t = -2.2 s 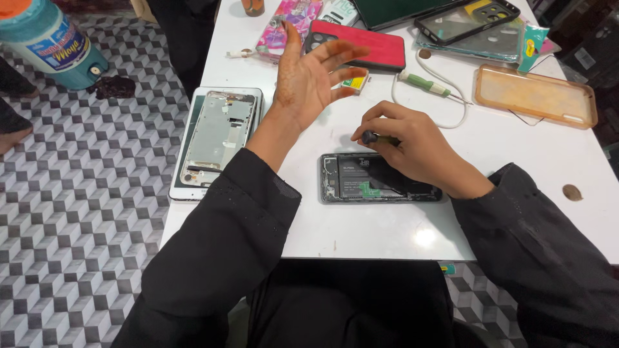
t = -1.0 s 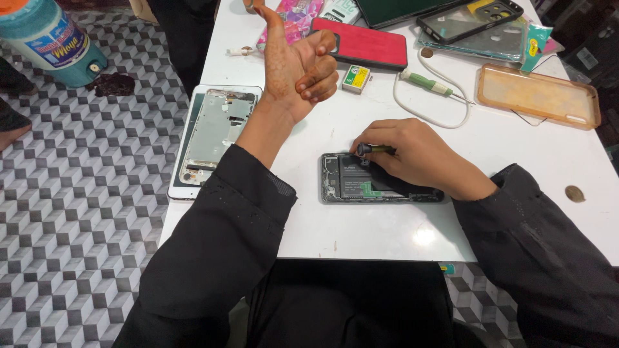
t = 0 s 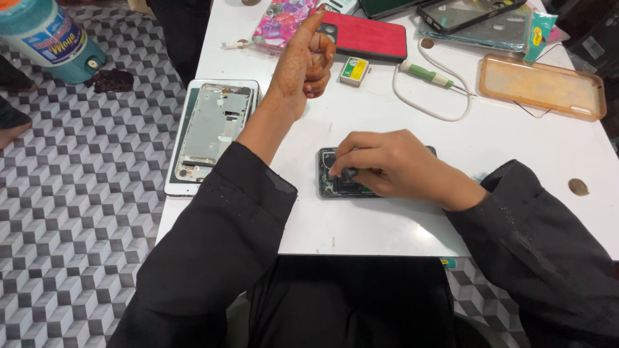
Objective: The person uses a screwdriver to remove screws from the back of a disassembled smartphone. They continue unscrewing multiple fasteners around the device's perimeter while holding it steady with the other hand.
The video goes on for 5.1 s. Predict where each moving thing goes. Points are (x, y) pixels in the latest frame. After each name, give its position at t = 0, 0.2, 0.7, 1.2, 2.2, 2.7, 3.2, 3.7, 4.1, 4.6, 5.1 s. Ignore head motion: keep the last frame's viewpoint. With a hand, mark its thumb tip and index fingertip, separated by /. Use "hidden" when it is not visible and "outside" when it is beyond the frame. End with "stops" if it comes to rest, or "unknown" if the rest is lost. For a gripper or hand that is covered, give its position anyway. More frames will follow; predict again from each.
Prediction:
black and green precision screwdriver: (360, 172) (364, 167) (360, 166) (364, 155) (373, 152) (372, 154) (374, 152) (364, 165) (361, 166) (364, 156) (353, 181)
left hand: (314, 10)/(324, 57) (316, 15)/(327, 61) (308, 15)/(328, 63) (314, 20)/(326, 70) (325, 24)/(335, 74) (327, 25)/(336, 75) (328, 25)/(337, 75) (329, 26)/(337, 77) (330, 26)/(339, 76) stops
right hand: (355, 178)/(337, 172) (354, 177)/(340, 171) (352, 179)/(339, 172) (351, 165)/(343, 160) (352, 161)/(350, 153) (345, 169)/(350, 157) (353, 159)/(347, 150) (347, 178)/(339, 171) (353, 175)/(336, 169) (358, 168)/(342, 159) (350, 185)/(323, 184)

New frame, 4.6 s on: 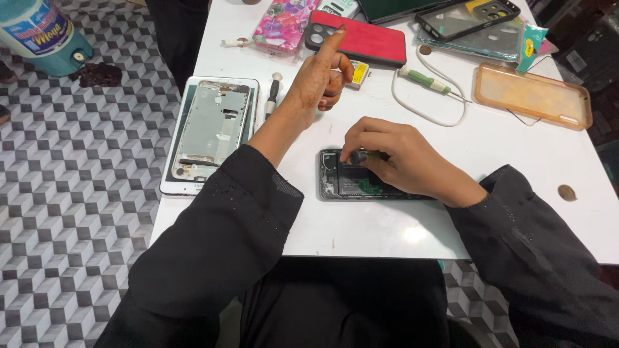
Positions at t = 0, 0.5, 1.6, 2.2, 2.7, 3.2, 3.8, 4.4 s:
black and green precision screwdriver: (368, 156) (356, 180) stops
right hand: (362, 168)/(347, 159) (353, 184)/(327, 183) (357, 192)/(330, 187) stops

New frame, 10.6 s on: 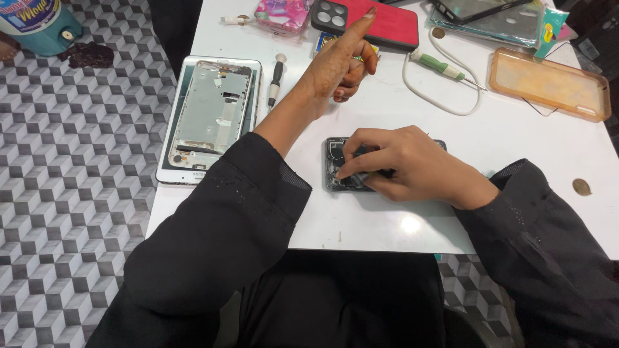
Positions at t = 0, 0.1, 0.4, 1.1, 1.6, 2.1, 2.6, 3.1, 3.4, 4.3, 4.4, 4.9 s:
black and green precision screwdriver: (368, 176) (368, 176) (367, 173) (367, 173) (367, 173) (398, 134) (372, 112) (371, 121) (370, 121) (363, 146) (362, 151) (359, 153)
left hand: (366, 16)/(366, 71) (366, 15)/(365, 72) (366, 18)/(365, 72) (366, 17)/(364, 73) (366, 18)/(364, 73) (365, 14)/(362, 73) (364, 15)/(365, 70) (365, 18)/(363, 74) (365, 17)/(364, 73) (366, 141)/(366, 116) (361, 149)/(378, 125) (354, 162)/(369, 143)
right hand: (375, 179)/(343, 180) (375, 180)/(342, 179) (375, 177)/(345, 175) (377, 176)/(347, 175) (376, 179)/(347, 176) (409, 138)/(374, 112) (375, 128)/(402, 59) (368, 134)/(402, 85) (367, 134)/(398, 86) (357, 162)/(385, 119) (358, 165)/(383, 125) (357, 172)/(374, 145)

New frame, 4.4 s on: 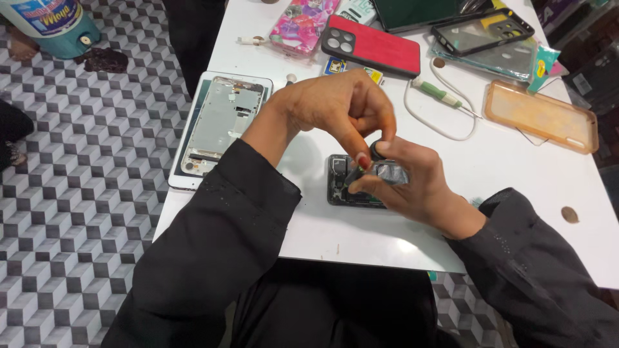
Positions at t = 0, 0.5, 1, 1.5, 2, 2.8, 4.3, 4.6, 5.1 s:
black and green precision screwdriver: (364, 167) (361, 169) (366, 165) (362, 180) (359, 170) (363, 171) (448, 97) (458, 94) (461, 99)
left hand: (363, 165)/(380, 144) (355, 177)/(371, 161) (364, 176)/(375, 165) (349, 180)/(373, 169) (342, 182)/(345, 164) (325, 195)/(312, 175) (402, 185)/(395, 151) (399, 190)/(392, 158) (405, 179)/(398, 154)
right hand: (359, 180)/(385, 145) (358, 187)/(375, 163) (357, 176)/(382, 145) (344, 206)/(370, 170) (360, 184)/(377, 152) (369, 183)/(389, 156) (438, 97)/(467, 59) (453, 96)/(484, 61) (457, 111)/(488, 81)

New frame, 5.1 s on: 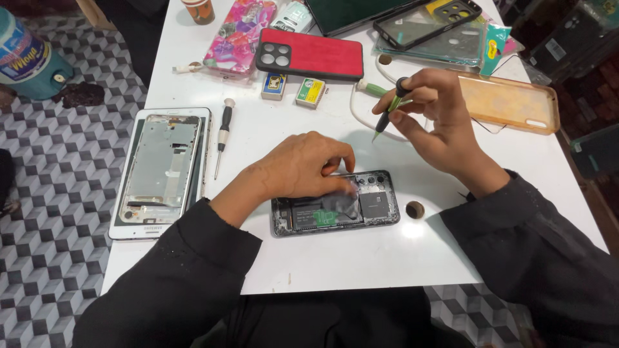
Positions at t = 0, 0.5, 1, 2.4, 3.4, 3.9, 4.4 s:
black and green precision screwdriver: (390, 109) (385, 109) (395, 120) (392, 131) (407, 115) (402, 123) (404, 116)
black smartphone with back cover removed: (335, 204) (337, 205) (326, 200) (322, 198) (322, 200) (315, 202) (315, 195)
left hand: (351, 197)/(345, 170) (363, 239)/(353, 178) (348, 242)/(327, 177) (344, 242)/(328, 171) (342, 242)/(334, 168) (340, 242)/(331, 174) (338, 234)/(329, 170)
right hand: (391, 120)/(410, 89) (376, 139)/(399, 78) (372, 150)/(410, 86) (376, 163)/(405, 99) (418, 104)/(435, 76) (404, 117)/(429, 88) (403, 112)/(432, 90)

